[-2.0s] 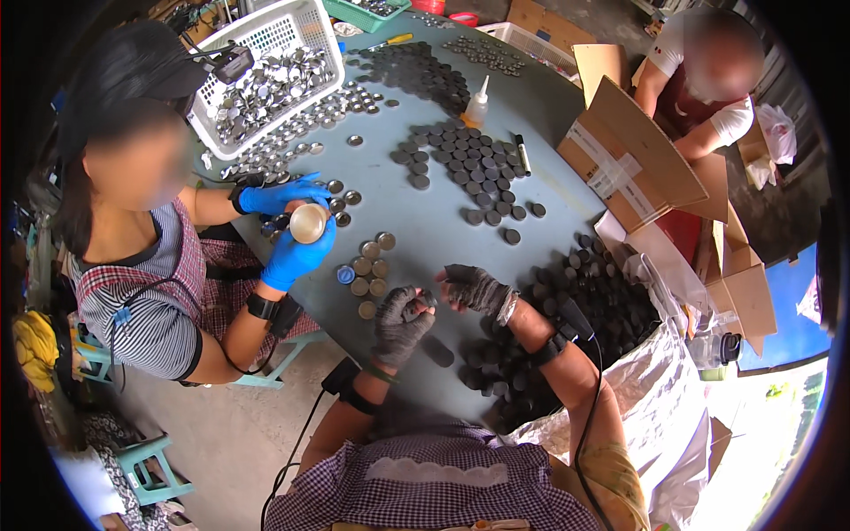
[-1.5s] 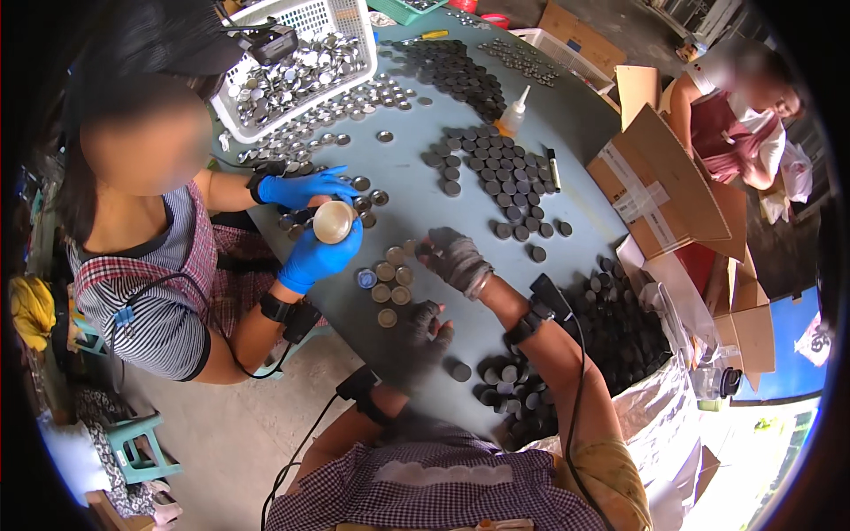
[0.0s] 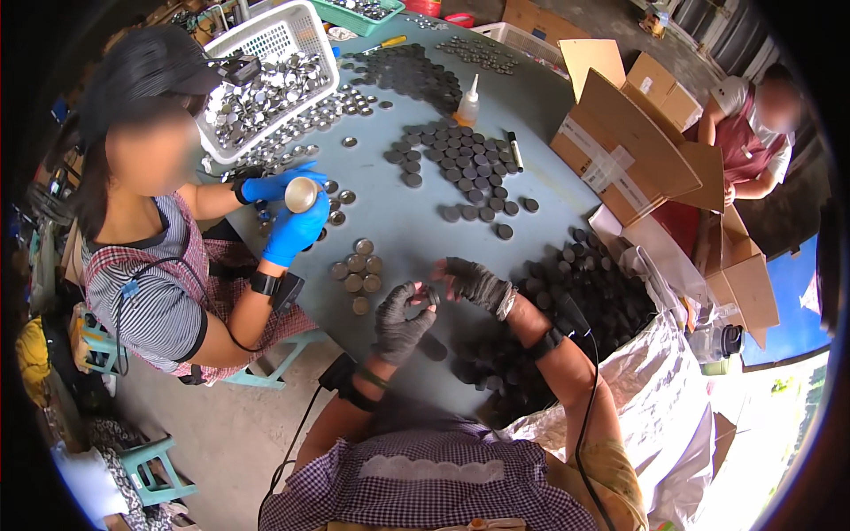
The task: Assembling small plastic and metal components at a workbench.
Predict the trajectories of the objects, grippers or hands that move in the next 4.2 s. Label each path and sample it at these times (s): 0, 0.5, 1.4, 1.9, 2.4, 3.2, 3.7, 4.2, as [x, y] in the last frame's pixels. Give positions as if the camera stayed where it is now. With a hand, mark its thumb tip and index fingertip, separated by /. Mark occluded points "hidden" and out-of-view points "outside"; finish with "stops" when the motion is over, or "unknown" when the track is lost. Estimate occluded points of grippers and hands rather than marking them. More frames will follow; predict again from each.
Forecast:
black disc: [430, 295] [418, 294] [469, 231] [470, 231] [470, 231] [470, 231] [470, 231] hidden
black disc: hidden hidden hidden [468, 334] [423, 299] [400, 295] [386, 278] [450, 229]
left hand: [430, 309]/[423, 287] [419, 308]/[405, 288] [452, 351]/[453, 333] [466, 343]/[466, 317] [426, 315]/[413, 284] [409, 317]/[390, 292] [410, 338]/[401, 321] [484, 358]/[487, 338]
right hand: [447, 277]/[433, 267] [419, 293]/[412, 281] [463, 244]/[466, 230] [466, 262]/[471, 248] [431, 292]/[422, 295] [406, 302]/[403, 291] [398, 277]/[400, 271] [460, 273]/[463, 255]

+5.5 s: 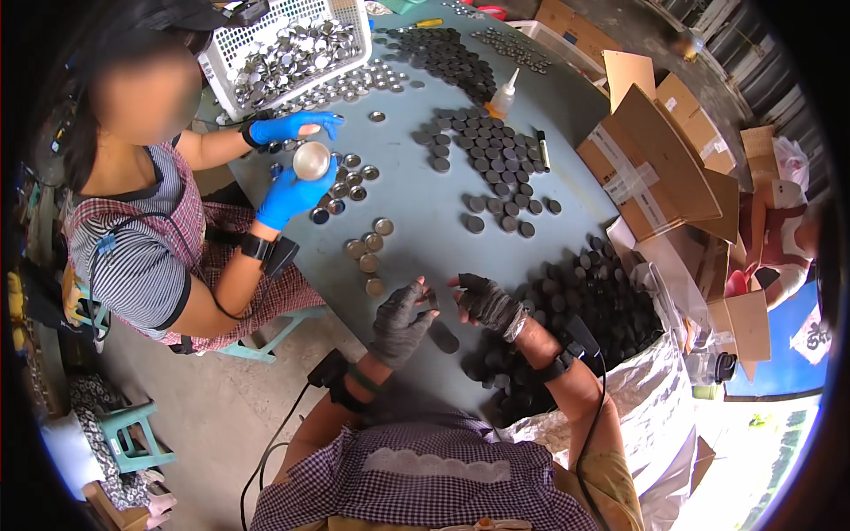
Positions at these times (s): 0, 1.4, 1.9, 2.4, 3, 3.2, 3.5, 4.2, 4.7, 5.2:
black disc: [428, 297] [492, 235] [492, 235] [492, 235] [492, 235] [492, 235] hidden hidden hidden hidden
black disc: hidden hidden [431, 318] [421, 306] [452, 262] [462, 249] [475, 230] stops
black disc: hidden hidden hidden hidden hidden hidden hidden hidden [435, 298] [412, 262]
left hand: [434, 312]/[423, 279] [472, 380]/[482, 357] [432, 335]/[424, 307] [420, 322]/[411, 299] [383, 318]/[371, 300] [403, 326]/[394, 306] [457, 363]/[460, 341] [487, 355]/[494, 344] [437, 314]/[430, 291] [412, 295]/[399, 272]
right hand: [457, 299]/[447, 282] [476, 288]/[480, 267] [459, 294]/[448, 280] [434, 308]/[426, 295] [379, 267]/[380, 254] [424, 256]/[424, 249] [478, 258]/[485, 230] [484, 270]/[489, 244] [456, 288]/[443, 273] [411, 269]/[408, 261]

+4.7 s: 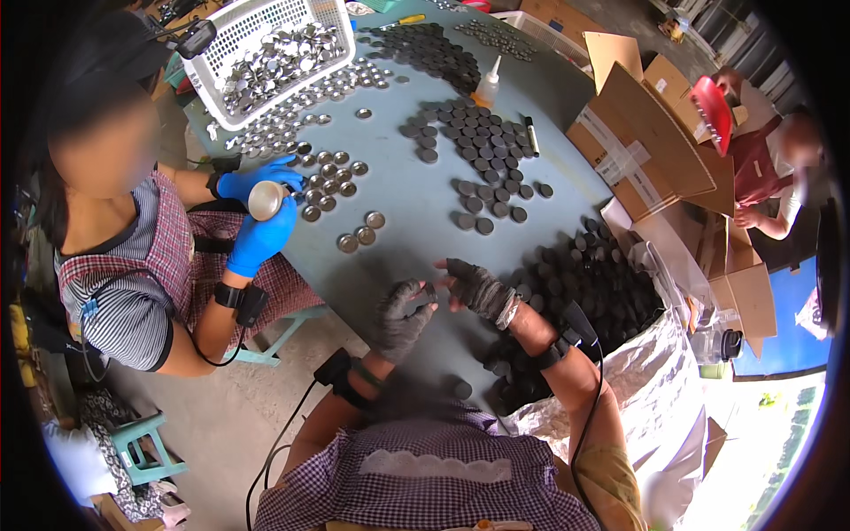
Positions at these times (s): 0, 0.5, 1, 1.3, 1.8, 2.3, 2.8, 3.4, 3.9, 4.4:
black disc: [428, 291] [402, 256] [399, 218] [458, 200] [458, 200] [458, 200] [458, 200] [458, 200] hidden hidden
black disc: hidden hidden hidden hidden hidden [436, 307] [422, 293] [386, 261] [416, 214] [442, 205]
left hand: [432, 306]/[422, 284] [405, 289]/[390, 268] [405, 289]/[394, 271] [461, 315]/[462, 296] [484, 326]/[486, 311] [434, 316]/[435, 292] [426, 308]/[418, 285] [389, 290]/[375, 270] [387, 284]/[377, 270] [516, 323]/[521, 311]
right hand: [449, 279]/[435, 265] [403, 264]/[399, 256] [408, 227]/[405, 219] [472, 235]/[467, 222] [474, 267]/[473, 247] [474, 265]/[474, 244] [447, 279]/[434, 255] [386, 272]/[380, 259] [421, 225]/[414, 216] [476, 267]/[472, 249]

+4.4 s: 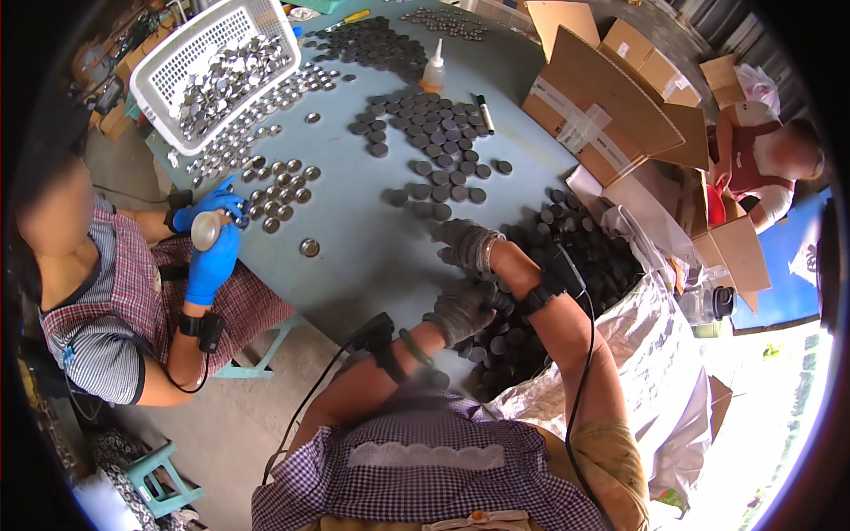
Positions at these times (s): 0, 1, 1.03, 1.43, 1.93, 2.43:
black disc: hidden [412, 292] [409, 292] [388, 280] [383, 281] [373, 282]
left hand: [488, 306]/[491, 293] [412, 304]/[410, 280] [412, 303]/[408, 278] [395, 294]/[378, 263] [386, 296]/[372, 274] [375, 294]/[360, 273]
right hand: [441, 254]/[435, 237] [440, 256]/[435, 238] [439, 254]/[435, 237] [395, 275]/[390, 274] [395, 274]/[385, 262] [383, 272]/[374, 259]

